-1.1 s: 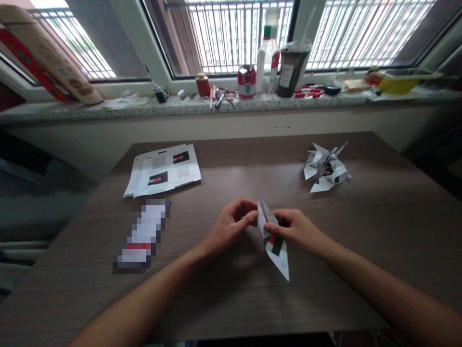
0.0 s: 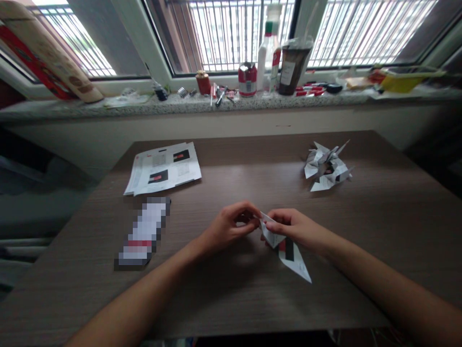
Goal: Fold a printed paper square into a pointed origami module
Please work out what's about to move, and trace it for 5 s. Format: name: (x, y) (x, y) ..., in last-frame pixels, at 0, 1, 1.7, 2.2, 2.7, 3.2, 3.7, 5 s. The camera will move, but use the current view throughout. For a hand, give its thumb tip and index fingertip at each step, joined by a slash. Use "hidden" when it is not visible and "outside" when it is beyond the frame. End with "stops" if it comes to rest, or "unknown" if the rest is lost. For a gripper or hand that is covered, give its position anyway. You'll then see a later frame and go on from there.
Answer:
printed paper origami crane: (284, 246) (283, 242) (282, 240) (283, 241) (286, 241) (284, 241) (284, 239) (265, 219)
left hand: (260, 223)/(261, 220) (259, 221)/(260, 222) (262, 220)/(259, 219) (265, 219)/(263, 222) (264, 218)/(263, 222) (262, 215)/(261, 220) (263, 216)/(262, 219) (249, 201)/(249, 207)
right hand: (266, 226)/(267, 232) (264, 222)/(266, 228) (264, 220)/(263, 219) (265, 219)/(264, 220) stops

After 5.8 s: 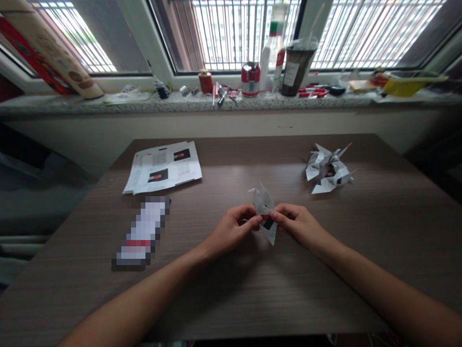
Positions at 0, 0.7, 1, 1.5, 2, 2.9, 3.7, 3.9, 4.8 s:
printed paper origami crane: (266, 214) (267, 217) (262, 210) (258, 207) (262, 208) (264, 214) stops
left hand: (264, 219)/(265, 222) (266, 222)/(267, 225) (260, 214)/(256, 217) (257, 210)/(250, 215) (263, 217)/(262, 212) (256, 210)/(252, 206) (253, 208)/(252, 208) stops
right hand: (271, 215)/(269, 222) (271, 217)/(269, 220) (272, 212)/(275, 213) (269, 217)/(268, 216) (270, 215)/(271, 218) (272, 210)/(272, 212) stops

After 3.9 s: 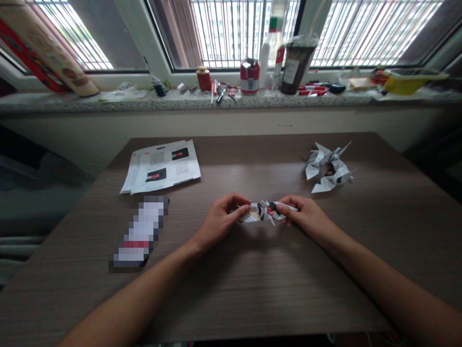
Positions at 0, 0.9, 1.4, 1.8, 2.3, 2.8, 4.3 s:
right hand: (276, 207)/(277, 211) (275, 207)/(274, 213) (277, 211)/(271, 215) (277, 210)/(269, 214) (276, 215)/(269, 217) (280, 214)/(277, 218) (278, 214)/(278, 222)

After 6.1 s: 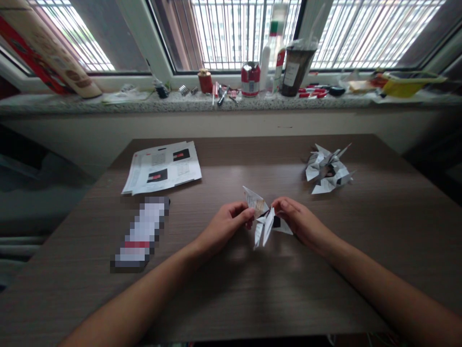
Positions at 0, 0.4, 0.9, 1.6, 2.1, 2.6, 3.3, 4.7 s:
printed paper origami crane: (266, 220) (264, 226) (264, 226) (267, 211) (264, 209) (264, 216) stops
left hand: (256, 210)/(254, 221) (258, 212)/(254, 223) (258, 212)/(254, 224) (262, 217)/(257, 207) (257, 211)/(257, 208) (260, 227)/(264, 213) (256, 227)/(259, 215) (257, 228)/(261, 215)

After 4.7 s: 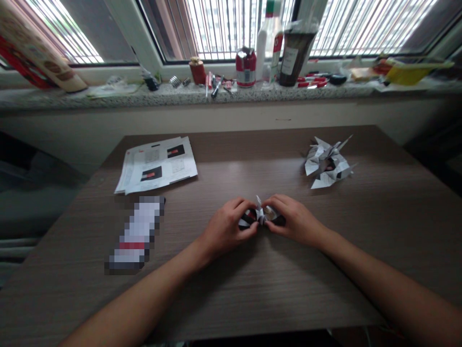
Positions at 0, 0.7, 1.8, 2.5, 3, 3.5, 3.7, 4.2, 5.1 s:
printed paper origami crane: (261, 214) (257, 211) (264, 213) (265, 213) (265, 211) (262, 199) (264, 199) (281, 198) (286, 170)
left hand: (255, 225)/(259, 212) (250, 221)/(254, 211) (256, 214)/(258, 205) (255, 213)/(254, 206) (253, 210)/(256, 205) (250, 203)/(250, 197) (254, 204)/(251, 198) (269, 196)/(266, 190) (281, 164)/(280, 164)
right hand: (268, 222)/(262, 211) (267, 217)/(266, 210) (271, 211)/(270, 218) (275, 211)/(273, 218) (275, 208)/(271, 212) (288, 195)/(286, 187) (280, 206)/(282, 196) (291, 189)/(292, 191) (292, 194)/(293, 200)

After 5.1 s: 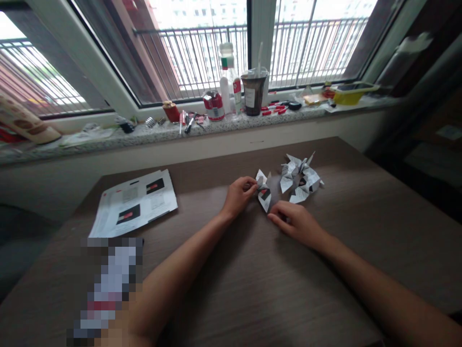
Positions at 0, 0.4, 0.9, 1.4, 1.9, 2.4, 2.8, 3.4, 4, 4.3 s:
printed paper origami crane: (264, 191) (271, 184) stops
left hand: (259, 186)/(258, 186) (266, 180)/(266, 180) (254, 185)/(254, 183) (228, 235)/(233, 224) (223, 254)/(228, 235) (189, 227)/(192, 216) (170, 215)/(170, 208) (162, 211)/(166, 215) (162, 210)/(163, 212) (161, 210)/(163, 214)
right hand: (270, 217)/(273, 221) (266, 226)/(271, 230) (266, 224)/(270, 229) (261, 235)/(255, 229) (258, 248)/(244, 231) stops

